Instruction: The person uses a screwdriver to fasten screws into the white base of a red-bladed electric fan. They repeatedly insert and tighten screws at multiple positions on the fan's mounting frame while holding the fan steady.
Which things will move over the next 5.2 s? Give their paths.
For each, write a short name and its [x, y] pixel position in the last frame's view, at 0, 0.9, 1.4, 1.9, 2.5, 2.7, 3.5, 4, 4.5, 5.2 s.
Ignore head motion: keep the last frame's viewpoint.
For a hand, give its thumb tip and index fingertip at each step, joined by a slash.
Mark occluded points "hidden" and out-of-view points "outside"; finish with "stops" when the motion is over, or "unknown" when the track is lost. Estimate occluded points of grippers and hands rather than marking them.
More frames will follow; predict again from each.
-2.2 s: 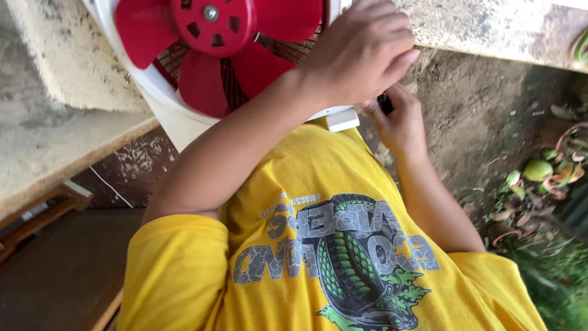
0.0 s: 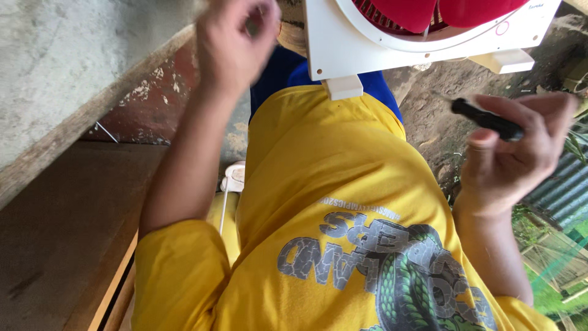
white electric fan with red blades: [427, 28] [412, 35] [419, 36] [418, 31] [410, 22] [410, 23] [406, 21] [420, 20] [408, 17] [409, 19]
black-handled screwdriver: [478, 115] [369, 99] [375, 99] [362, 98] [330, 90] [327, 91] [330, 85] [332, 82] [322, 80] [326, 85]
small metal screw: hidden hidden [316, 83] [314, 77] [312, 72] [312, 73] [313, 69] [307, 65] stops
right hand: [465, 130]/[477, 107] [368, 110]/[376, 96] [372, 109]/[380, 96] [360, 112]/[368, 98] [332, 107]/[334, 91] [328, 109]/[328, 92] [314, 99]/[358, 96] [296, 86]/[323, 58] [326, 87]/[322, 85] [330, 93]/[324, 88]

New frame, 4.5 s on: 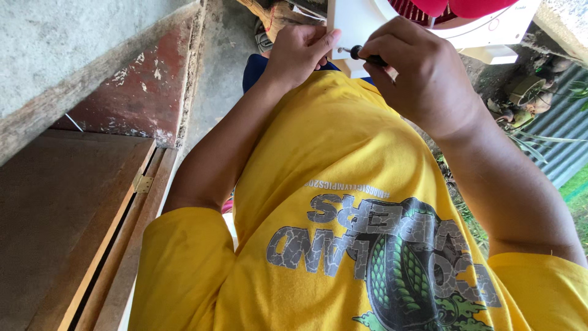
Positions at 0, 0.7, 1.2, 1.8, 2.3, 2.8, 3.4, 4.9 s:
white electric fan with red blades: [439, 17] [438, 19] [440, 19] [438, 21] [442, 22] [442, 17] [441, 13] outside
black-handled screwdriver: [367, 56] [369, 63] [370, 60] [375, 65] [375, 56] [355, 55] [352, 62] hidden
right hand: [369, 65]/[368, 60] [371, 71]/[369, 65] [373, 67]/[371, 62] [353, 63]/[371, 58] [361, 56]/[377, 50] [353, 61]/[360, 55] [369, 73]/[358, 72] [370, 79]/[355, 70]

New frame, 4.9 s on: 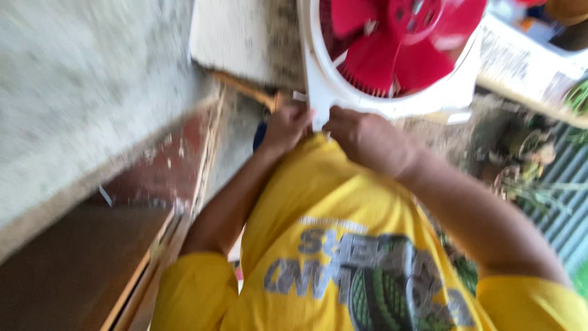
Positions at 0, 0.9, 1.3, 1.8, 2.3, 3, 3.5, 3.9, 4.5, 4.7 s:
white electric fan with red blades: [400, 41] [405, 33] [403, 31] [395, 45] [384, 71] [387, 69] stops
right hand: [338, 140]/[326, 136] [341, 153]/[325, 139] [332, 138]/[337, 138] [334, 147]/[345, 148] [339, 157]/[339, 150] [333, 158]/[330, 142] [335, 146]/[343, 143] [332, 147]/[335, 143] [337, 150]/[326, 134] [333, 150]/[331, 145]

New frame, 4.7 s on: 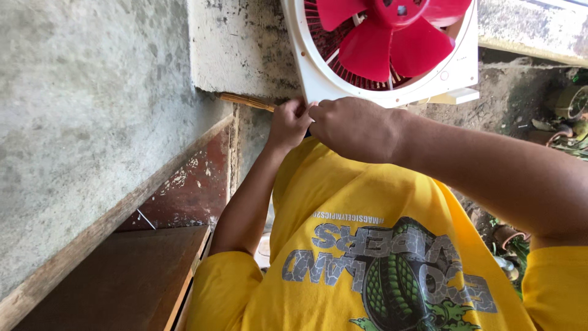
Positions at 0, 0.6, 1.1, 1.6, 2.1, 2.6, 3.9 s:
white electric fan with red blades: [388, 35] [387, 35] [388, 43] [389, 38] [394, 31] outside outside
left hand: [317, 104]/[313, 108] [317, 106]/[315, 112] [315, 106]/[315, 112] [315, 105]/[314, 107] [314, 99]/[310, 105] [277, 29]/[264, 24] outside
right hand: [336, 136]/[333, 131] [334, 128]/[340, 125] [338, 135]/[336, 133] [319, 126]/[329, 122] [327, 137]/[335, 124] outside outside

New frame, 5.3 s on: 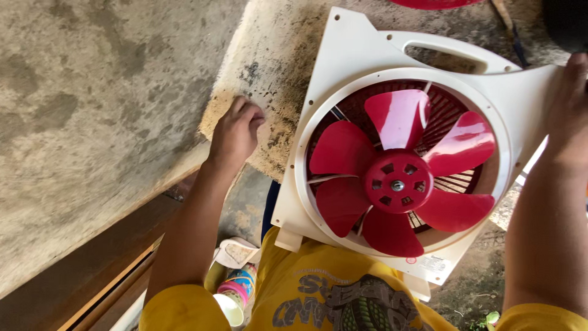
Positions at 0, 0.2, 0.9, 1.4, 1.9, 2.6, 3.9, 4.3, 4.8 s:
white electric fan with red blades: [401, 161] [404, 164] [395, 172] [395, 172] [397, 163] [396, 167] [384, 191] [386, 193] [390, 191]
black-handled screwdriver: hidden hidden [408, 138] [398, 116] [465, 101] [451, 88] hidden hidden [386, 34]
small metal screw: hidden hidden [350, 90] [348, 86] [426, 79] [409, 65] [355, 48] [354, 47] [343, 52]
left hand: [262, 119]/[259, 117] [259, 118]/[258, 116] [344, 95]/[350, 83] [336, 88]/[344, 76] [328, 30]/[327, 26] [346, 55]/[331, 19] [356, 88]/[340, 32] [355, 88]/[340, 34] [351, 86]/[338, 33]
right hand: [570, 70]/[569, 72] [581, 96]/[570, 93] [365, 119]/[368, 105] [349, 100]/[366, 93] [419, 83]/[441, 82] [407, 77]/[428, 67] [390, 24]/[376, 23] [364, 33]/[383, 8] [346, 33]/[364, 8]

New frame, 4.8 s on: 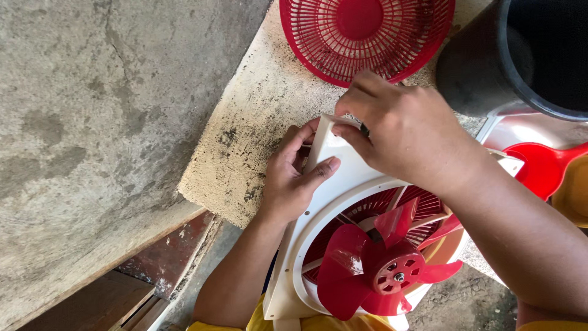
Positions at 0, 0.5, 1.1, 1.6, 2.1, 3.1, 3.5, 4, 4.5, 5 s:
white electric fan with red blades: [379, 246] [379, 244] [374, 255] [375, 256] [372, 247] [373, 249] [365, 250] stops
black-handled screwdriver: [365, 130] [385, 132] [376, 132] [369, 131] [431, 128] [402, 140] [327, 155] [319, 159] [324, 159] [304, 155]
left hand: [337, 162]/[323, 123] [333, 162]/[323, 127] [323, 158]/[325, 135] [325, 156]/[326, 133] [322, 154]/[323, 131] [325, 155]/[326, 133] [325, 155]/[325, 132] [327, 155]/[326, 133] [331, 153]/[327, 130] [332, 150]/[328, 126]
right hand: [336, 128]/[348, 112] [347, 145]/[357, 131] [326, 151]/[347, 142] [333, 154]/[344, 127] [406, 108]/[411, 101] [398, 156]/[423, 129] [346, 173]/[338, 163] [350, 181]/[331, 170] [322, 176]/[349, 163] [339, 168]/[319, 161]

